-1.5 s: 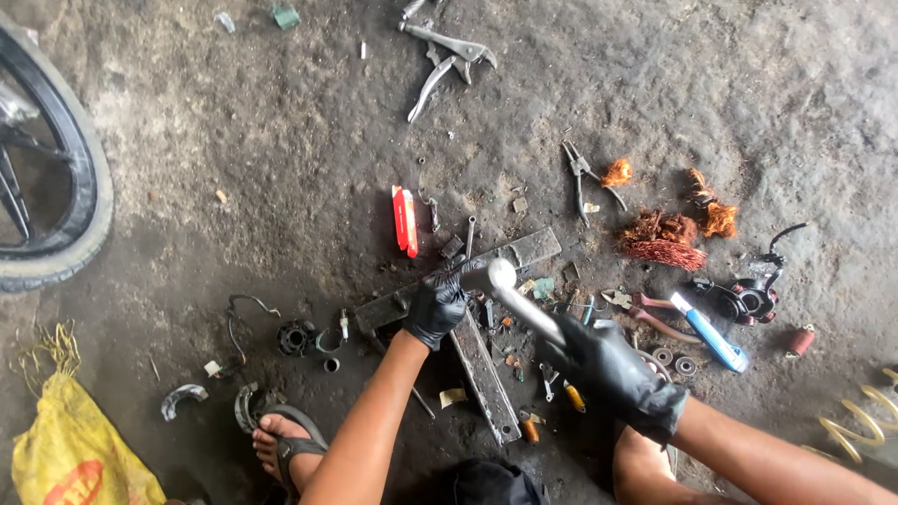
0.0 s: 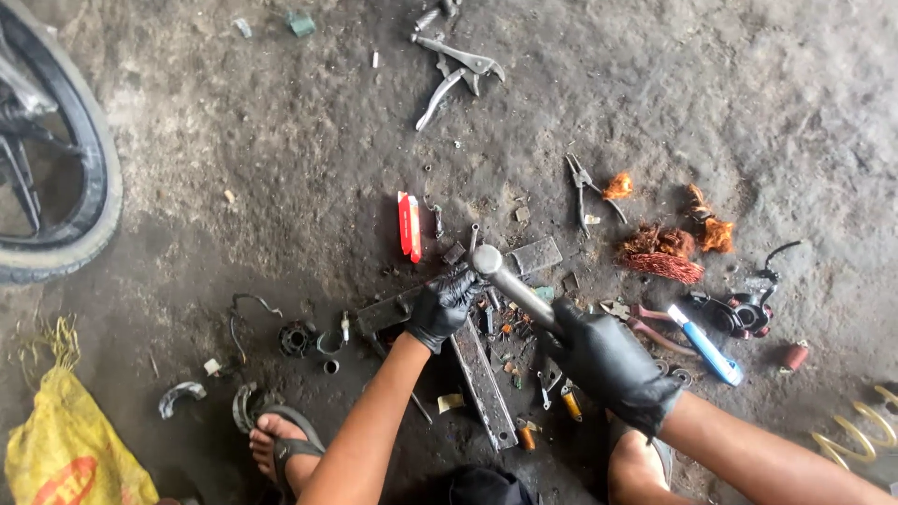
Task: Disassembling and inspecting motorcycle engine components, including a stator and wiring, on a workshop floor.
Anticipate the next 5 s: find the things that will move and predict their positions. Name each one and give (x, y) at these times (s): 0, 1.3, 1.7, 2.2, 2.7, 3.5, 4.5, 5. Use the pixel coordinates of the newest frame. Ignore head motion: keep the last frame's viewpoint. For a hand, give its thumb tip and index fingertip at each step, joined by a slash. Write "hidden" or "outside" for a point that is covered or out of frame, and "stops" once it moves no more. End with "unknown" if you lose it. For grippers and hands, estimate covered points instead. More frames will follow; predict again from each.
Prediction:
steel hammer: (516, 290) (528, 283) (533, 280) (547, 299) (522, 305) (525, 300) (529, 299) (523, 387)
right hand: (547, 341)/(551, 316) (549, 338)/(556, 307) (553, 336)/(554, 296) (559, 331)/(561, 297) (559, 338)/(561, 314) (557, 342)/(558, 333) (564, 333)/(570, 316) (567, 405)/(562, 394)

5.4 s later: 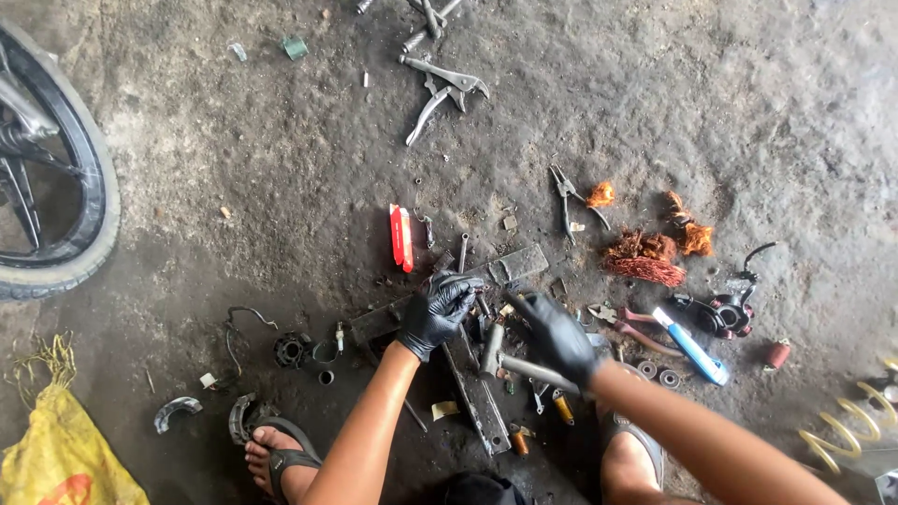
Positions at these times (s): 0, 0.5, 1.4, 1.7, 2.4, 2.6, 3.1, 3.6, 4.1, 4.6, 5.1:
steel hammer: (522, 368) (522, 368) (522, 368) (522, 368) (531, 364) (533, 371) (543, 307) (511, 298) (512, 287) (524, 286) (514, 293)
right hand: (528, 339)/(520, 312) (486, 294)/(481, 282) (487, 289)/(483, 270) (489, 292)/(484, 276) (559, 377)/(553, 359) (568, 390)/(570, 386) (563, 350)/(557, 315) (531, 337)/(531, 317) (534, 329)/(532, 292) (535, 324)/(541, 291) (529, 330)/(533, 318)

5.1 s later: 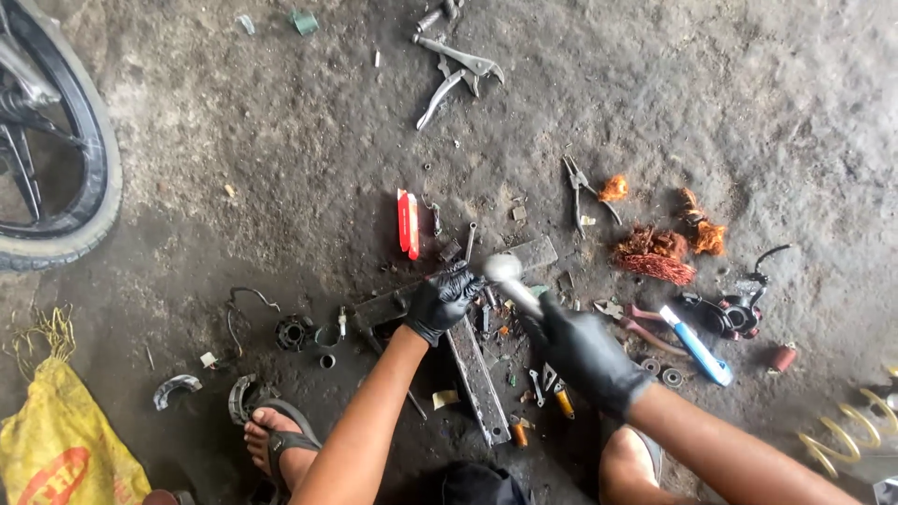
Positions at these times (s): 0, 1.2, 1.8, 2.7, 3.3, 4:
steel hammer: (518, 290) (543, 354) (506, 302) (507, 305) (501, 290) (505, 289)
right hand: (531, 328)/(535, 316) (574, 393)/(570, 358) (518, 332)/(527, 328) (517, 334)/(527, 326) (512, 330)/(520, 314) (516, 329)/(522, 308)

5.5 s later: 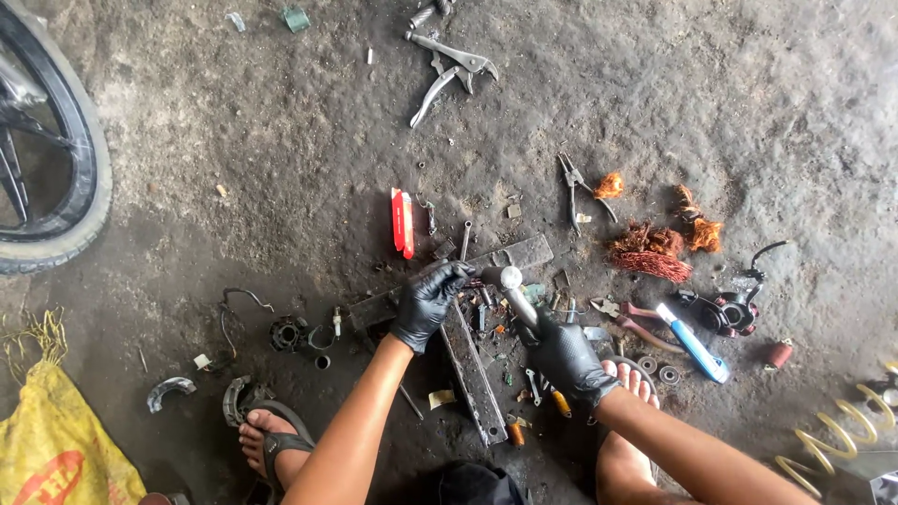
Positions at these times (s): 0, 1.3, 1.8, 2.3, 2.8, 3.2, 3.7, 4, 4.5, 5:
steel hammer: (521, 302) (509, 296) (505, 304) (516, 313) (527, 312) (518, 307) (501, 302) (501, 302) (497, 301) (510, 295)
left hand: (463, 276)/(464, 267) (454, 290)/(472, 275) (462, 291)/(474, 275) (463, 280)/(466, 270) (461, 291)/(461, 273) (461, 290)/(465, 276) (447, 292)/(463, 277) (448, 293)/(467, 278) (454, 293)/(470, 283) (457, 292)/(471, 283)

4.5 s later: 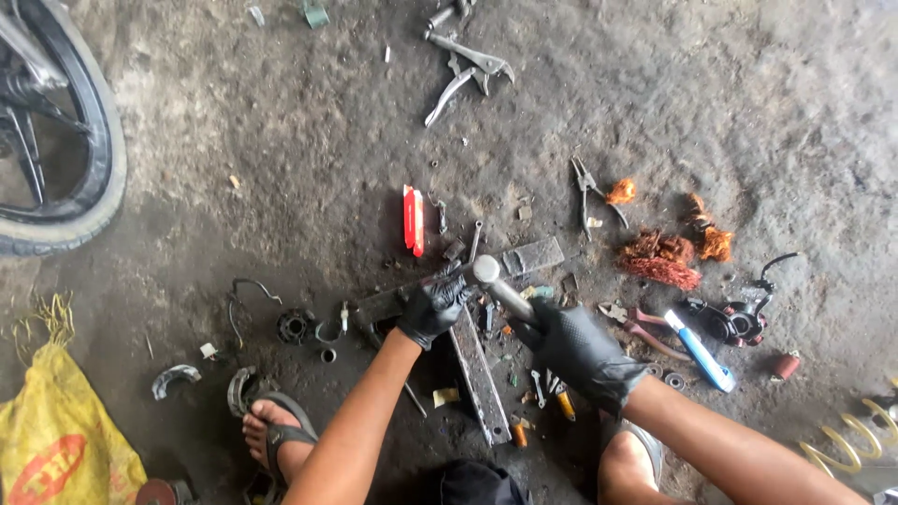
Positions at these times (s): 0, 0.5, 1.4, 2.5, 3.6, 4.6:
small copper-wound stator piece: (471, 288) (481, 279) (481, 272) (471, 274) (471, 279) (477, 273)

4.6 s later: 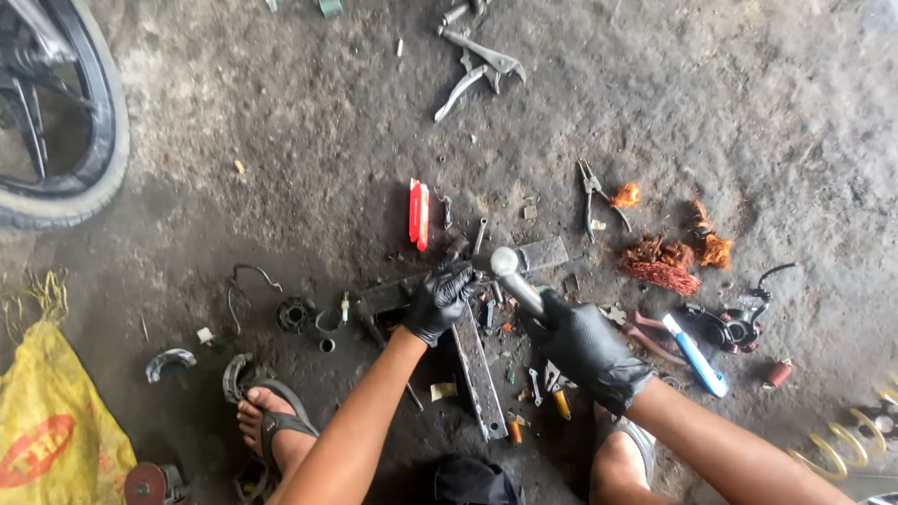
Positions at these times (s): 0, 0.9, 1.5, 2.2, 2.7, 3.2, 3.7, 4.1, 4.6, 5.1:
steel hammer: (519, 288) (522, 302) (534, 325) (537, 304) (535, 310) (517, 310) (512, 308) (512, 315) (564, 396) (555, 405)
left hand: (472, 283)/(477, 272) (474, 286)/(472, 272) (467, 281)/(475, 267) (468, 279)/(471, 269) (470, 280)/(469, 270) (467, 284)/(468, 271) (466, 287)/(470, 273) (462, 286)/(470, 270) (449, 278)/(452, 266) (482, 278)/(477, 256)
right hand: (527, 322)/(535, 309) (529, 344)/(530, 315) (536, 349)/(539, 339) (534, 333)/(536, 304) (539, 343)/(542, 325) (527, 343)/(531, 308) (521, 339)/(524, 324) (520, 344)/(526, 331) (602, 404)/(595, 390) (574, 412)/(587, 396)

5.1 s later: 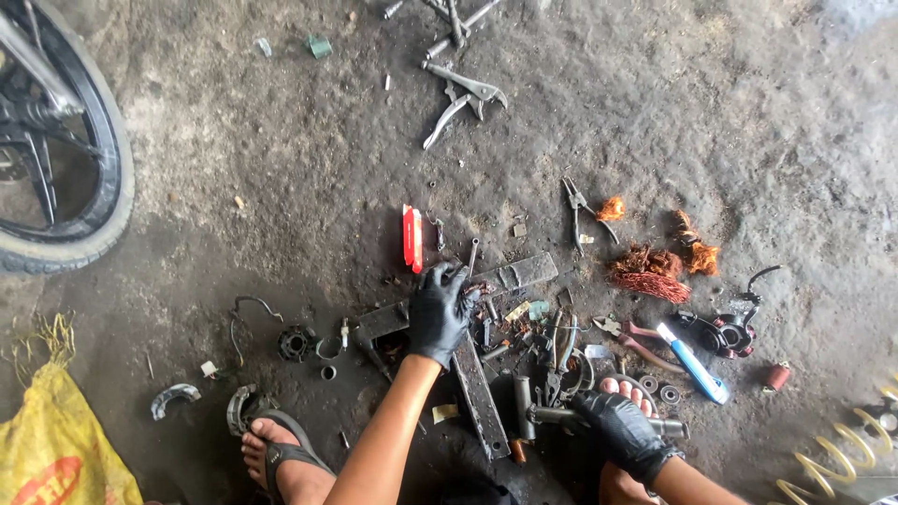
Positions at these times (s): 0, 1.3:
steel hammer: (556, 415) outside
small copper-wound stator piece: (476, 292) (424, 330)
left hand: (476, 291)/(470, 270) (406, 364)/(399, 342)
right hand: (575, 421)/(587, 404) (424, 336)/(411, 338)

